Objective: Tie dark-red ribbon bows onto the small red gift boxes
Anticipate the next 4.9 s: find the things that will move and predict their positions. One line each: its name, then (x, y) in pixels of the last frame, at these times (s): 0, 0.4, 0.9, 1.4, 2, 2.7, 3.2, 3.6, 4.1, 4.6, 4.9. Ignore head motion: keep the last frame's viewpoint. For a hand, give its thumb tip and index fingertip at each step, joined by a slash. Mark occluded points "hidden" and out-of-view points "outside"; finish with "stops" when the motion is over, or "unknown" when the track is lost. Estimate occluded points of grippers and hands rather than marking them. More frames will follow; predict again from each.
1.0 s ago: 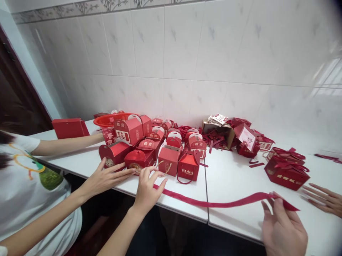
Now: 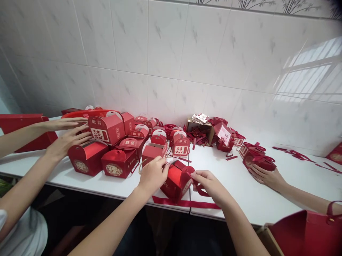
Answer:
dark-red ribbon: (200, 204) (200, 204) (202, 203) (196, 158) (187, 199) (182, 202) (187, 185) (196, 168) (186, 169) stops
left hand: (167, 163)/(168, 167) (177, 170)/(183, 167) (177, 160)/(181, 161) (170, 161)/(171, 158) (164, 162)/(163, 159) (164, 164)/(162, 170) (145, 172)/(145, 173) (162, 165)/(164, 163) (157, 165)/(157, 166) (141, 158)/(142, 158) (155, 133)/(156, 132)
right hand: (190, 172)/(194, 183) (187, 170)/(191, 179) (186, 163)/(185, 160) (227, 142)/(219, 142) (176, 163)/(177, 171) (174, 162)/(174, 166) (191, 190)/(188, 194) (209, 171)/(207, 168) (213, 173)/(214, 174) (221, 171)/(221, 171) (227, 147)/(225, 147)

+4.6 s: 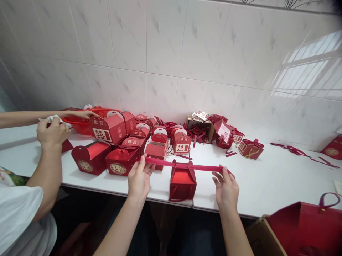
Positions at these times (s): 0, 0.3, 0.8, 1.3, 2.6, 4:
shiny red gift box with red cord handle: (183, 182) (183, 182) (183, 182) (183, 182) (180, 182) (177, 192)
dark-red ribbon: (187, 166) (187, 165) (185, 166) (186, 156) (180, 169) (185, 172)
left hand: (145, 157)/(146, 157) (159, 133)/(160, 132) (182, 125)/(181, 126) (185, 142)/(181, 129) (173, 169)/(168, 164) (178, 173)/(186, 175)
right hand: (222, 167)/(221, 168) (228, 145)/(225, 146) (204, 128)/(201, 131) (189, 134)/(182, 137) (195, 166)/(192, 162) (186, 177)/(184, 178)

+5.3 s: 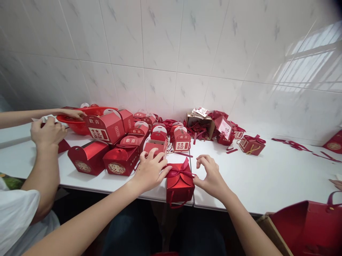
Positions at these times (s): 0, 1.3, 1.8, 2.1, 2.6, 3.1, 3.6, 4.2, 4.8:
shiny red gift box with red cord handle: (180, 185) (247, 155) stops
dark-red ribbon: (181, 170) (248, 144) stops
red gift box with gold rope handle: (155, 149) hidden (161, 165) (162, 163) (166, 159) (172, 161) (173, 157) (177, 159) (177, 159)
dark-red ribbon: hidden hidden hidden (195, 90) (221, 116) (223, 122) (236, 130) (216, 172) (214, 174)
right hand: (197, 175)/(199, 170) (170, 123)/(171, 121) unknown

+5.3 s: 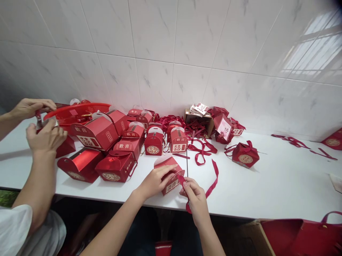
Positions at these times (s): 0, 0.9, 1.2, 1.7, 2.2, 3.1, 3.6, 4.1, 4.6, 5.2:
red gift box with gold rope handle: (171, 176) (170, 176) (170, 176) (170, 176) (169, 176) (166, 180) (169, 175) (169, 175) (169, 175) (164, 180)
dark-red ribbon: (209, 189) (209, 188) (209, 188) (208, 188) (208, 188) (179, 172) (184, 182) hidden hidden (172, 181)
left hand: (172, 175)/(178, 167) (172, 176)/(177, 165) (172, 176)/(178, 165) (172, 177)/(180, 171) (172, 177)/(182, 172) (171, 167)/(180, 162) (169, 160)/(160, 150) (170, 162)/(161, 152) (166, 163)/(162, 152) (161, 162)/(160, 157)
right hand: (184, 181)/(182, 193) (188, 181)/(185, 193) (185, 180)/(182, 192) (181, 178)/(179, 191) (181, 180)/(180, 193) (178, 169)/(178, 161) (199, 183)/(197, 182) unknown

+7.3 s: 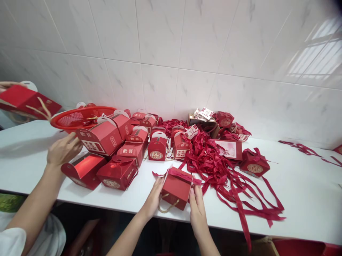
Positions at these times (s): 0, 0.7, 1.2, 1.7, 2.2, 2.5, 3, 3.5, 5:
dark-red ribbon: (181, 175) (180, 176) (183, 179) (183, 180) (178, 181) (177, 181) (176, 175) (175, 174) (176, 183)
right hand: (191, 191)/(193, 182) (219, 179)/(220, 177) (217, 153)/(214, 150) (203, 148)/(201, 147) (203, 151)/(201, 150) (198, 150)/(196, 148) (185, 161)/(177, 161) (189, 166)/(178, 163) (189, 181)/(187, 175)

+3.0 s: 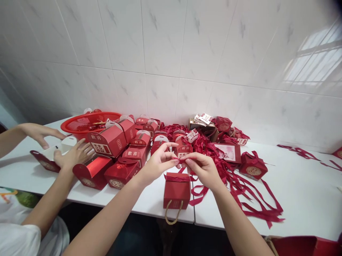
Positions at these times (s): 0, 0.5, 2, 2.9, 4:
red gift box with gold rope handle: (177, 191) (177, 191) (179, 190) (182, 193) (180, 197)
dark-red ribbon: (179, 173) (178, 172) (178, 183) (181, 185) (180, 190)
left hand: (181, 161)/(179, 147) (174, 156)/(176, 146) (172, 185)/(169, 177) (172, 188)/(172, 195) (173, 188)/(177, 190)
right hand: (187, 160)/(180, 160) (190, 165)/(180, 162) (190, 182)/(188, 176) (195, 181)/(194, 188) (188, 195)/(188, 196)

